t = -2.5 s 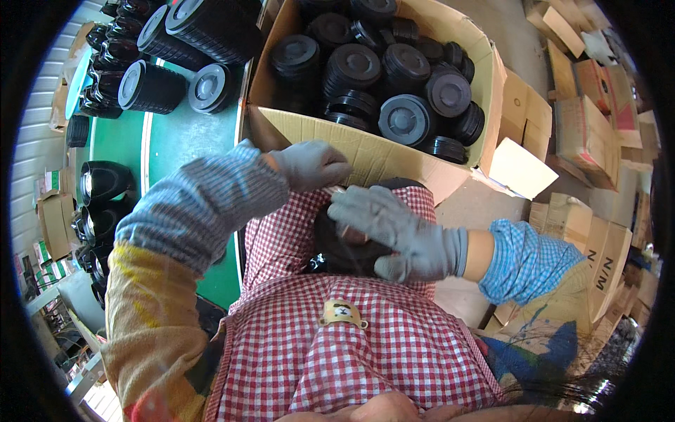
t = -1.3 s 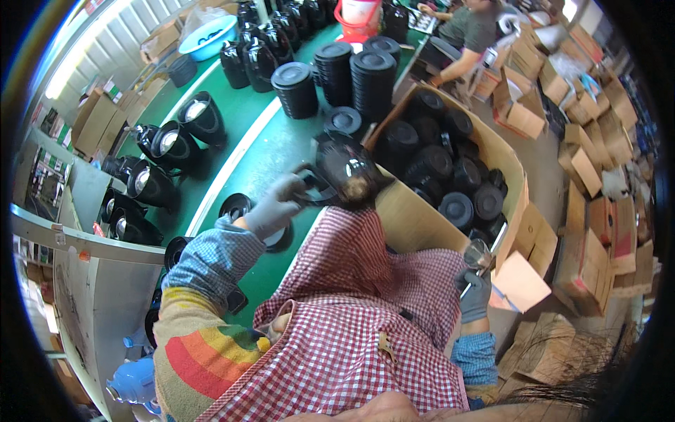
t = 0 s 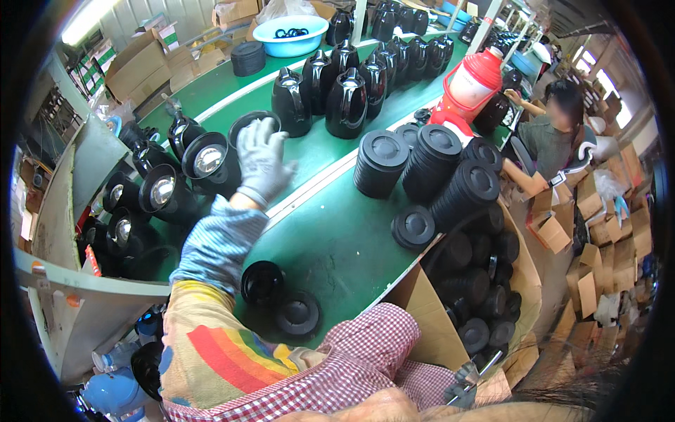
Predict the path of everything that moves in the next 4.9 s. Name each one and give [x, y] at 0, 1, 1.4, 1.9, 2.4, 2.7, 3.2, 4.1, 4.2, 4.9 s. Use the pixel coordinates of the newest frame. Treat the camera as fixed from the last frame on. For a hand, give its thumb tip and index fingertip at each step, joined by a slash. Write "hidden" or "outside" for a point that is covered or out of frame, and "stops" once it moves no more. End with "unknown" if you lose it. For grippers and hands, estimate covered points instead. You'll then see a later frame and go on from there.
black thermos jug: [251, 142] [425, 343] [427, 408] [424, 405] [421, 389] [430, 393] [432, 408] [422, 413] [422, 412] [428, 415]
round black plastic base cap: [415, 226] [415, 226] [415, 226] [415, 226] [413, 216] [410, 210] [461, 392] [432, 405] [433, 403] [442, 403]
metal T-handle socket wrench: [472, 380] [416, 322] [383, 286] stops
left hand: [293, 163]/[289, 131] [374, 344]/[387, 345] [405, 370]/[422, 376] [409, 365]/[431, 368] [402, 235]/[410, 210] [393, 227]/[405, 205] [439, 384]/[458, 371] [433, 395]/[438, 392] [431, 396]/[438, 392] [426, 407]/[457, 377]
right hand: [453, 375]/[460, 359] [449, 300]/[453, 274] [436, 410]/[460, 393] [449, 399]/[455, 390] [414, 397]/[423, 374] [428, 390]/[436, 368] [485, 387]/[457, 374] [435, 395]/[438, 399] [435, 394]/[437, 397] [447, 396]/[457, 380]

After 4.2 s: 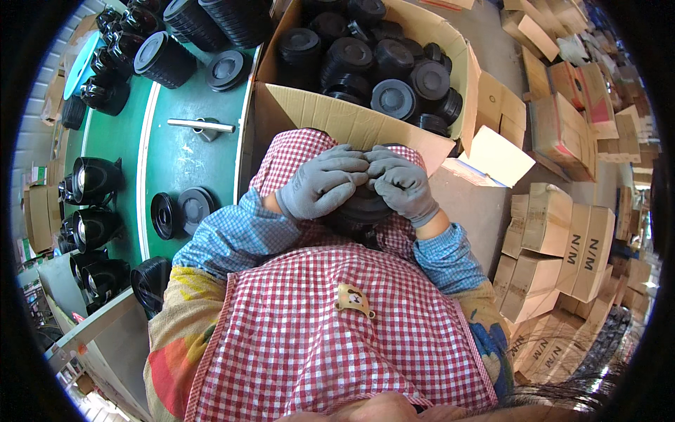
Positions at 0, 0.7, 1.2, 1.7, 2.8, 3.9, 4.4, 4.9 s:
black thermos jug: [359, 216] [366, 215] [365, 208] [369, 209] [340, 217] [344, 215] [350, 211] [350, 211]
round black plastic base cap: [361, 197] [371, 191] [368, 184] [373, 184] [341, 190] [353, 188] [360, 195] [360, 195]
metal T-handle socket wrench: [205, 128] [205, 128] [205, 128] [205, 128] [205, 128] [208, 124] [266, 139] [370, 177]
left hand: [352, 189]/[364, 180] [361, 207]/[371, 146] [358, 206]/[355, 139] [356, 191]/[353, 130] [359, 167]/[366, 163] [204, 122]/[201, 129] [261, 134]/[258, 125] [349, 172]/[343, 160]
right hand: [374, 186]/[379, 188] [381, 178]/[378, 151] [375, 197]/[373, 155] [378, 217]/[369, 168] [356, 233]/[322, 211] [339, 229]/[343, 171] [368, 195]/[382, 132] [394, 173]/[389, 155]

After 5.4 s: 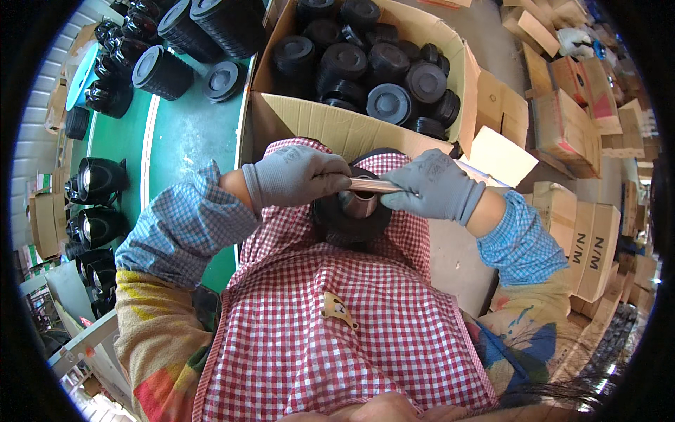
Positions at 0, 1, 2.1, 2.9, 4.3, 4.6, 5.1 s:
metal T-handle socket wrench: [362, 192] [345, 181] [352, 189] [360, 188] [349, 172] stops
left hand: [343, 184]/[341, 177] [403, 263]/[415, 242] [350, 218]/[351, 176] [351, 200]/[346, 185] [374, 133]/[372, 129] [389, 252]/[402, 226] [391, 246]/[394, 235]
right hand: [385, 201]/[394, 189] [419, 140]/[339, 130] [360, 187]/[363, 156] [364, 203]/[350, 164] [353, 192]/[344, 148] [398, 144]/[346, 153] [340, 146]/[342, 155]

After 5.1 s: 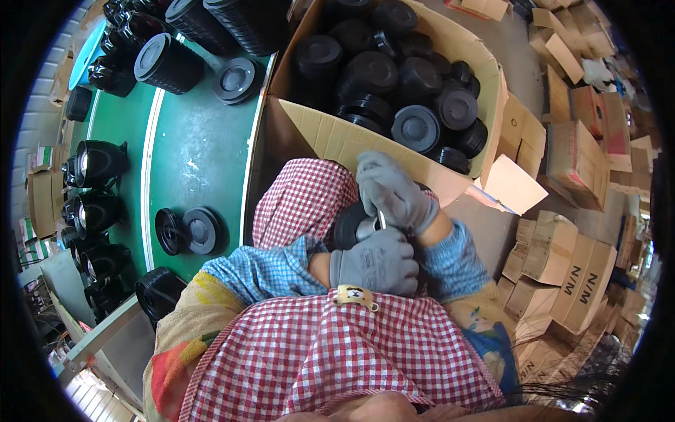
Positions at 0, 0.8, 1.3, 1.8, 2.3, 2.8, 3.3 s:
black thermos jug: [352, 232] [352, 232] [347, 234] [333, 214] [127, 135] [136, 69] [115, 68]
round black plastic base cap: [356, 225] [353, 209] [351, 199] [332, 159] hidden hidden hidden
metal T-handle socket wrench: [374, 222] [392, 211] [461, 186] [455, 195] [451, 165] [445, 174] [409, 151]
left hand: [401, 291]/[406, 281] [351, 257]/[359, 256] [313, 275]/[335, 277] [298, 242]/[302, 229] [132, 165]/[135, 154] [134, 75]/[144, 78] [124, 107]/[108, 104]
right hand: [367, 193]/[365, 195] [390, 231]/[397, 195] [463, 198]/[444, 198] [459, 205]/[443, 198] [454, 175]/[440, 176] [443, 175]/[433, 177] [398, 154]/[396, 158]

